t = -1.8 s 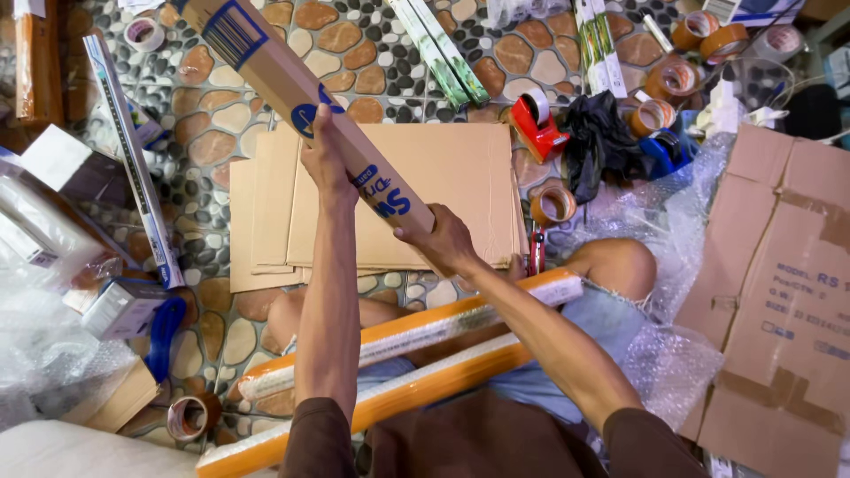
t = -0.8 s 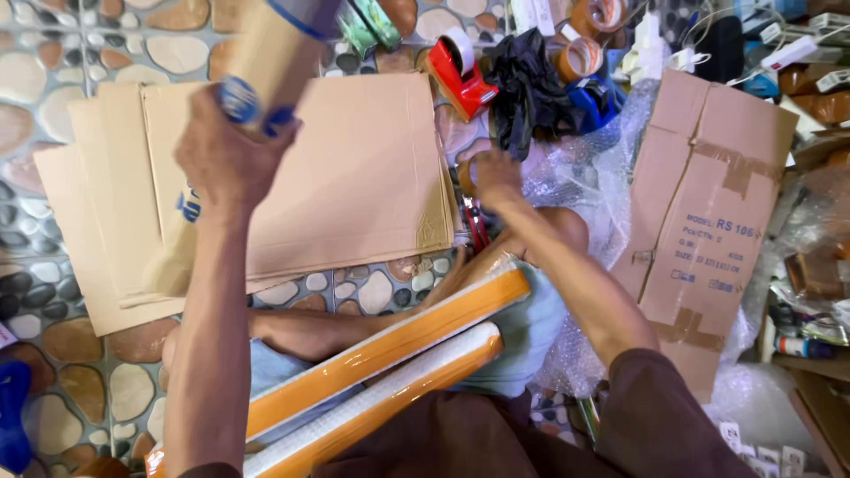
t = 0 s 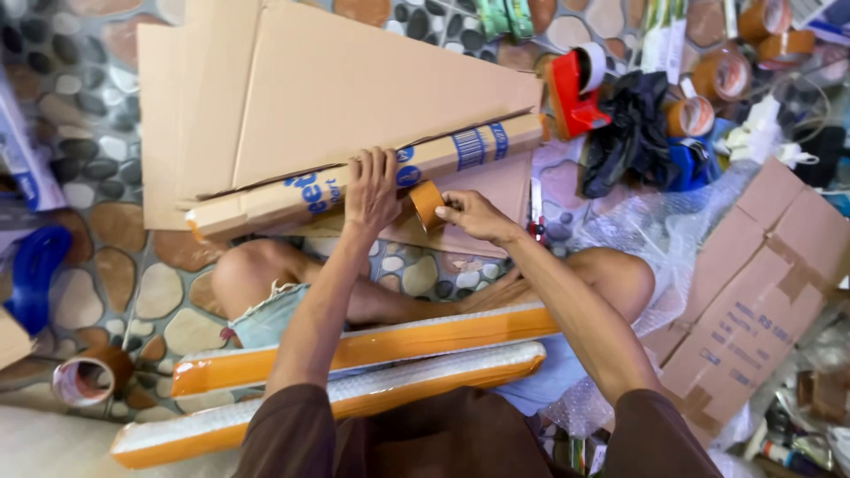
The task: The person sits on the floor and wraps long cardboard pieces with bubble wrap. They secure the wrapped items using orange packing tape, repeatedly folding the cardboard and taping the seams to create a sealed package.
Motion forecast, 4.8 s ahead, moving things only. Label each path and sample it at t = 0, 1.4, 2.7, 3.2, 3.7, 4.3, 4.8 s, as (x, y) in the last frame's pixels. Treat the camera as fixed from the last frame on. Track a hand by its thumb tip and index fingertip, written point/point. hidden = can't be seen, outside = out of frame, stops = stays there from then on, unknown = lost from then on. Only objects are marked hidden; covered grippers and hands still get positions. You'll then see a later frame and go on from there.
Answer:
orange packing tape roll: (428, 206) (412, 214) (428, 214) (427, 210) (416, 209) (419, 191) (432, 200)
left hand: (397, 188)/(386, 151) (388, 173)/(387, 153) (417, 199)/(397, 153) (418, 194)/(394, 152) (404, 175)/(392, 151) (404, 172)/(391, 148) (397, 180)/(396, 154)
right hand: (434, 211)/(432, 212) (430, 211)/(426, 176) (430, 186)/(419, 173) (432, 212)/(433, 201) (436, 232)/(432, 230) (399, 140)/(408, 131) (413, 149)/(417, 136)

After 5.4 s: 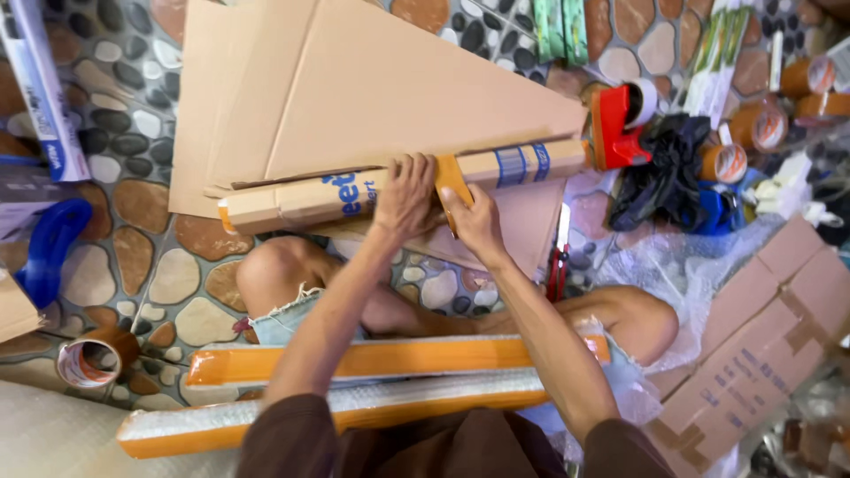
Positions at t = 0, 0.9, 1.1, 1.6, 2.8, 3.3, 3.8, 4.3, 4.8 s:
long cardboard package with blue print: (405, 187) (498, 217) (407, 176) (383, 177) (500, 143) (422, 169) (385, 172) (405, 183) (423, 183)
orange packing tape roll: (454, 206) (491, 239) (430, 230) (444, 232) (594, 260) (526, 217) (553, 203) (564, 190) (145, 167)
left hand: (437, 217)/(429, 158) (510, 190)/(492, 207) (454, 183)/(436, 149) (422, 184)/(413, 166) (591, 201)/(603, 139) (563, 192)/(550, 169) (561, 203)/(531, 205) (591, 212)/(566, 204) (180, 159)/(128, 168)
right hand: (444, 192)/(456, 201) (466, 237)/(474, 238) (435, 196)/(426, 210) (445, 254)/(452, 241) (604, 233)/(583, 228) (565, 197)/(528, 202) (530, 214)/(551, 156) (559, 223)/(565, 178) (562, 222)/(571, 174)

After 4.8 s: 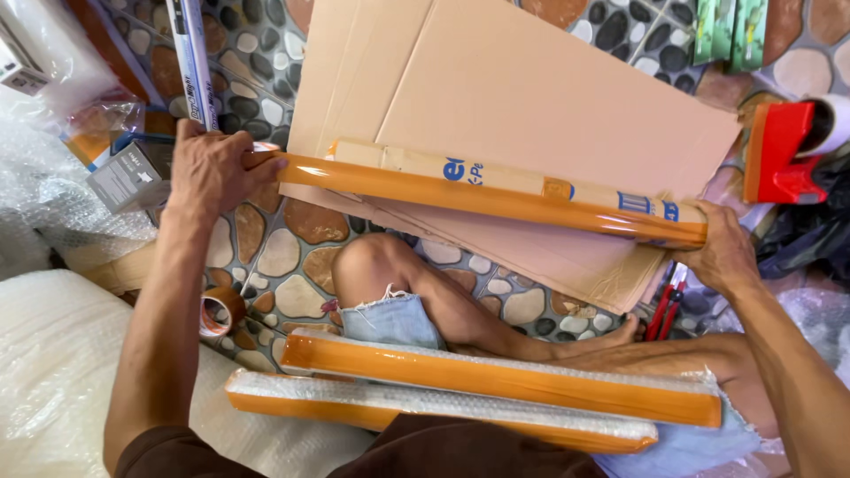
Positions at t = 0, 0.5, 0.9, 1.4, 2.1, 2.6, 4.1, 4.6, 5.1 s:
long cardboard package with blue print: (511, 191) (524, 174) (484, 174) (474, 167) (448, 163) (478, 175) (616, 205) (511, 151) (512, 149)
orange packing tape roll: (258, 166) (312, 163) (281, 85) (300, 76) (381, 105) (410, 108) (755, 345) (645, 259) (657, 249)
left hand: (287, 161)/(244, 165) (313, 134)/(310, 138) (288, 84)/(282, 72) (360, 87)/(305, 96) (357, 94)/(311, 74) (364, 108)/(346, 55) (692, 298)/(785, 289) (705, 226)/(661, 221) (650, 280)/(634, 246)
right hand: (669, 255)/(691, 201) (710, 239)/(714, 212) (661, 222)/(655, 274) (442, 107)/(456, 89) (366, 95)/(403, 102) (398, 110)/(417, 111) (759, 296)/(753, 314) (686, 259)/(666, 254) (682, 260)/(655, 253)

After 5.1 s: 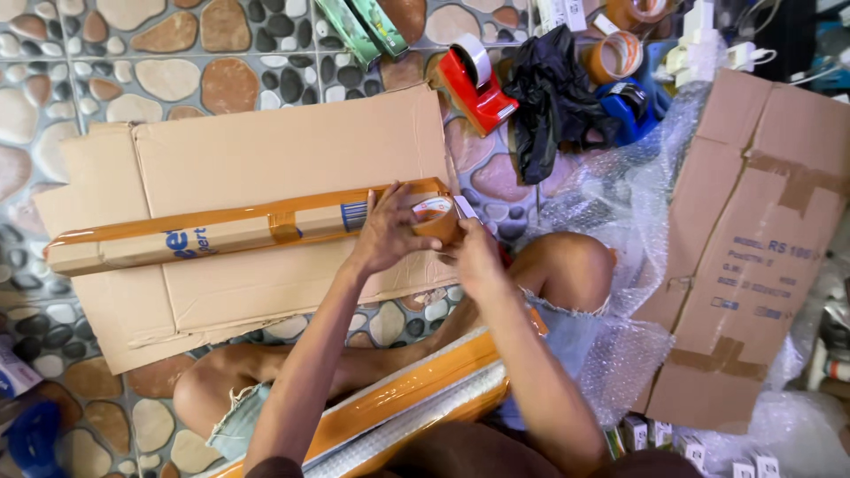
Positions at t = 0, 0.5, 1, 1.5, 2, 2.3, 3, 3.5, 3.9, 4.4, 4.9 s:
long cardboard package with blue print: (250, 227) (256, 239) (333, 236) (346, 227) (346, 224) (290, 259) (252, 267) (258, 274) (277, 269) (291, 256) (290, 252)
orange packing tape roll: (436, 219) (438, 198) (337, 232) (101, 323) (90, 315) (56, 313) (32, 299) (123, 278) (121, 291) (486, 225) (486, 212)
left hand: (440, 248)/(417, 229) (447, 208)/(433, 197) (360, 238)/(338, 229) (116, 314)/(90, 320) (45, 302)/(80, 307) (100, 288)/(30, 336) (137, 272)/(99, 296) (139, 288)/(105, 279) (146, 307)/(122, 266) (144, 308)/(115, 260) (452, 235)/(455, 193)
right hand: (457, 216)/(447, 219) (434, 211)/(424, 165) (477, 211)/(464, 162) (485, 205)/(470, 155) (482, 170)/(494, 196) (456, 201)/(475, 236) (2, 315)/(42, 303) (103, 290)/(146, 276) (100, 311)/(142, 286) (459, 231)/(498, 227) (464, 219)/(485, 208)

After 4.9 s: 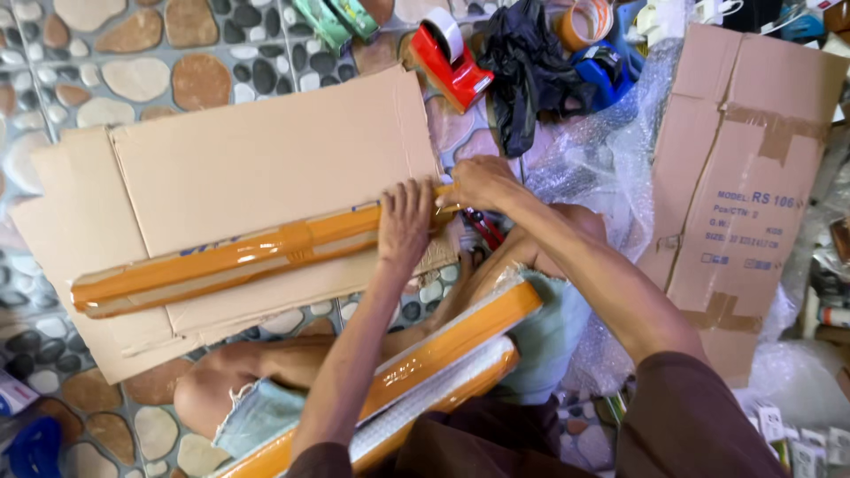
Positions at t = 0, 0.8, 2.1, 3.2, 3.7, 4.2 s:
long cardboard package with blue print: (266, 252) (207, 277) (175, 292) (169, 291) (171, 271) (216, 260)
orange packing tape roll: (458, 194) (415, 213) (405, 209) (471, 188) (488, 181) (490, 176)
red-handled scissors: (483, 227) (483, 227) (441, 188) (458, 181) (443, 181) (447, 198)
left hand: (429, 221)/(426, 178) (401, 261)/(388, 218) (416, 266)/(394, 218) (405, 268)/(379, 241) (365, 214)/(358, 193) (429, 266)/(436, 240)
right hand: (437, 203)/(458, 191) (424, 191)/(428, 180) (397, 201)/(397, 199) (456, 197)/(464, 182) (440, 195)/(450, 170) (421, 238)/(410, 212)

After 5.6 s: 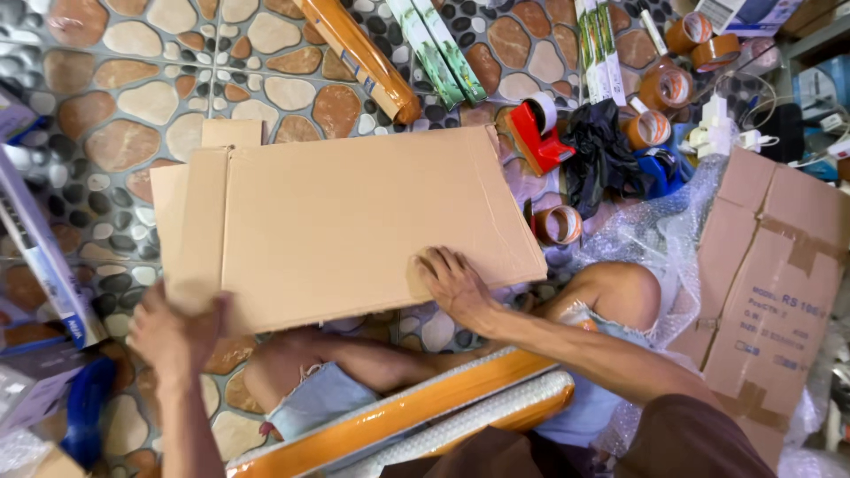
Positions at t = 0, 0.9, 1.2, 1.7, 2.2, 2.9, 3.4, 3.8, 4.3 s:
flat cardboard sheet: (359, 226) (365, 220) (361, 211) (355, 205) (348, 220) (359, 221) (339, 203) (354, 216) (360, 224)
left hand: (233, 297)/(178, 286) (291, 301)/(290, 296) (308, 274)/(278, 272) (366, 290)/(362, 246) (379, 279)/(379, 282) (317, 305)/(314, 300) (250, 322)/(253, 326) (226, 316)/(223, 319) (255, 325)/(251, 314)
right hand: (431, 278)/(417, 264) (432, 283)/(428, 280) (424, 272)/(418, 243) (410, 268)/(422, 245) (436, 263)/(435, 263) (477, 247)/(481, 241) (477, 234)/(484, 233) (475, 250)/(478, 247) (462, 277)/(463, 270)

